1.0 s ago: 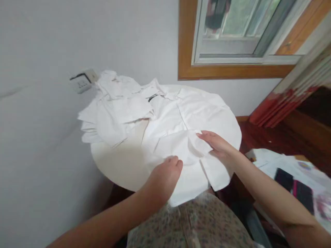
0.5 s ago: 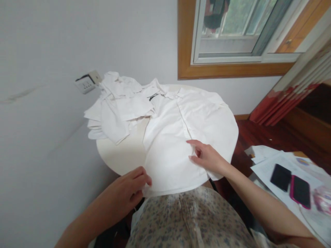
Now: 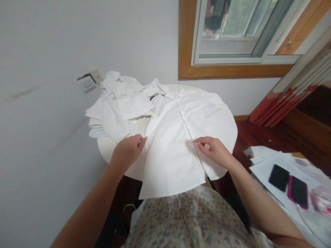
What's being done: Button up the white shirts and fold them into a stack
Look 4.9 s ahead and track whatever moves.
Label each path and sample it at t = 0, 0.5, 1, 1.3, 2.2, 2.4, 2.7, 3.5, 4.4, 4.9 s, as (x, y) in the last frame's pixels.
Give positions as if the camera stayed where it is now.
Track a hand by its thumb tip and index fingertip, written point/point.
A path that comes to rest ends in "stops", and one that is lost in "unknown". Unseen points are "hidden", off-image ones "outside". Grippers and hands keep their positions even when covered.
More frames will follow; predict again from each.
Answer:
white button-up shirt: (188, 136) (186, 135) (182, 136) stops
left hand: (147, 140)/(142, 146) (146, 139)/(143, 134) (165, 133)/(166, 135) (177, 135)/(179, 136) (180, 133)/(179, 136) (181, 131)/(181, 135) (182, 131)/(181, 135) (182, 131)/(180, 137) (183, 128)/(178, 135) (183, 130)/(180, 133)
right hand: (198, 145)/(193, 145) (184, 148)/(183, 137) (185, 139)/(187, 136) (183, 135)/(185, 133) (184, 130)/(185, 131) (184, 131)/(184, 131) (183, 131)/(183, 132) (183, 133)/(183, 133) (182, 132)/(185, 134) (180, 134)/(186, 136)

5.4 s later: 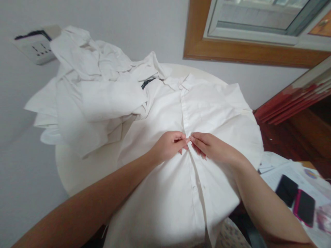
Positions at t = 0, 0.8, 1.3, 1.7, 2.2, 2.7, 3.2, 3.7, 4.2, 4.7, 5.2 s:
white button-up shirt: (188, 147) (188, 147) (188, 147) (188, 148) (189, 145) (188, 133) (188, 125) (186, 123) (187, 129) stops
left hand: (191, 141)/(188, 148) (187, 141)/(185, 147) (188, 144)/(186, 148) (185, 144)/(184, 146) (179, 133)/(178, 121) (181, 124)/(179, 113) (185, 135)/(185, 137) (180, 142)/(184, 140) (185, 159)/(187, 156) (187, 159)/(187, 156) (189, 158)/(186, 156)
right hand: (191, 141)/(196, 149) (188, 138)/(194, 146) (188, 138)/(198, 148) (187, 137)/(197, 148) (193, 133)/(192, 122) unknown

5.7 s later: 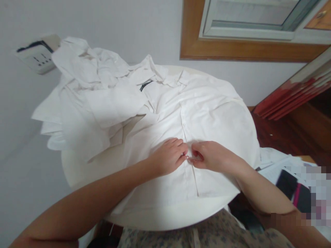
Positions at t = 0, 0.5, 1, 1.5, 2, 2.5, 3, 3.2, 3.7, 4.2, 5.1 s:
left hand: (186, 156)/(184, 158) (187, 156)/(183, 158) (190, 157)/(186, 163) (193, 160)/(188, 165) (195, 158)/(189, 165) (197, 159)/(190, 167) (197, 160)/(190, 168) (196, 160)/(189, 168) (197, 153)/(188, 166) (197, 157)/(190, 167) (193, 157)/(190, 163)
right hand: (191, 160)/(196, 158) (199, 157)/(201, 159) (198, 160)/(199, 161) (199, 160)/(198, 161) (199, 161)/(197, 163) (199, 161)/(195, 164) (198, 161)/(193, 166) (196, 160)/(194, 165) (196, 159)/(195, 164) (198, 159)/(194, 164) (192, 157)/(193, 163)

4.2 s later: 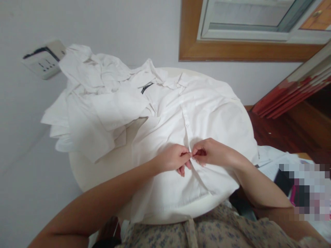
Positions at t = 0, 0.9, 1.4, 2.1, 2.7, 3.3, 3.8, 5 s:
white button-up shirt: (187, 132) (187, 132) (187, 131) (186, 131) (186, 132) (187, 133) (191, 142) (191, 152)
left hand: (197, 155)/(191, 165) (193, 156)/(191, 161) (195, 161)/(189, 165) (196, 163)/(190, 164) (182, 146)/(182, 150) (182, 145)/(183, 127) (174, 170)/(185, 158) (186, 198)/(197, 177)
right hand: (198, 158)/(195, 162) (193, 155)/(194, 161) (194, 160)/(197, 165) (194, 157)/(200, 163) (193, 146)/(196, 154) (196, 145)/(197, 129) (211, 149)/(209, 136) (186, 137)/(185, 122)

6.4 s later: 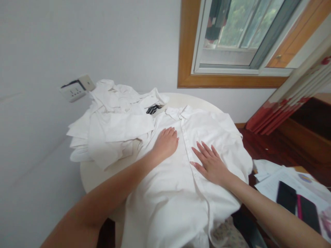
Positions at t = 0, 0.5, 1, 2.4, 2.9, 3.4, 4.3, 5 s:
left hand: (178, 139)/(178, 132) (180, 144)/(178, 133) (175, 131)/(176, 130) (173, 126)/(172, 125) (174, 128)/(176, 124) (174, 127)/(175, 119) stops
right hand: (194, 164)/(193, 149) (192, 139)/(189, 135) (184, 135)/(183, 127) (183, 126)/(179, 125) (184, 128)/(179, 125) (184, 128)/(179, 125) (182, 129)/(177, 126) (180, 130)/(177, 125)

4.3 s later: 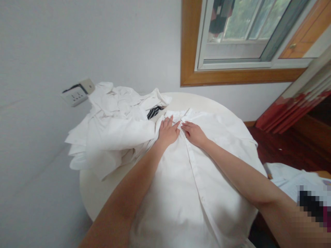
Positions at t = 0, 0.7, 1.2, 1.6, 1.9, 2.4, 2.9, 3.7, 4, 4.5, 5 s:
left hand: (177, 129)/(180, 122) (178, 128)/(179, 122) (176, 129)/(179, 125) (176, 127)/(175, 119) (177, 129)/(179, 121) (179, 130)/(179, 123) (181, 135)/(181, 126) stops
right hand: (186, 132)/(180, 128) (183, 132)/(180, 127) (187, 127)/(184, 122) (185, 129)/(185, 123) (184, 128)/(188, 120) (185, 127)/(188, 120) (186, 129)/(188, 121) (208, 119)/(210, 114) (211, 119)/(211, 113) (219, 147)/(216, 136) (192, 146)/(188, 135)

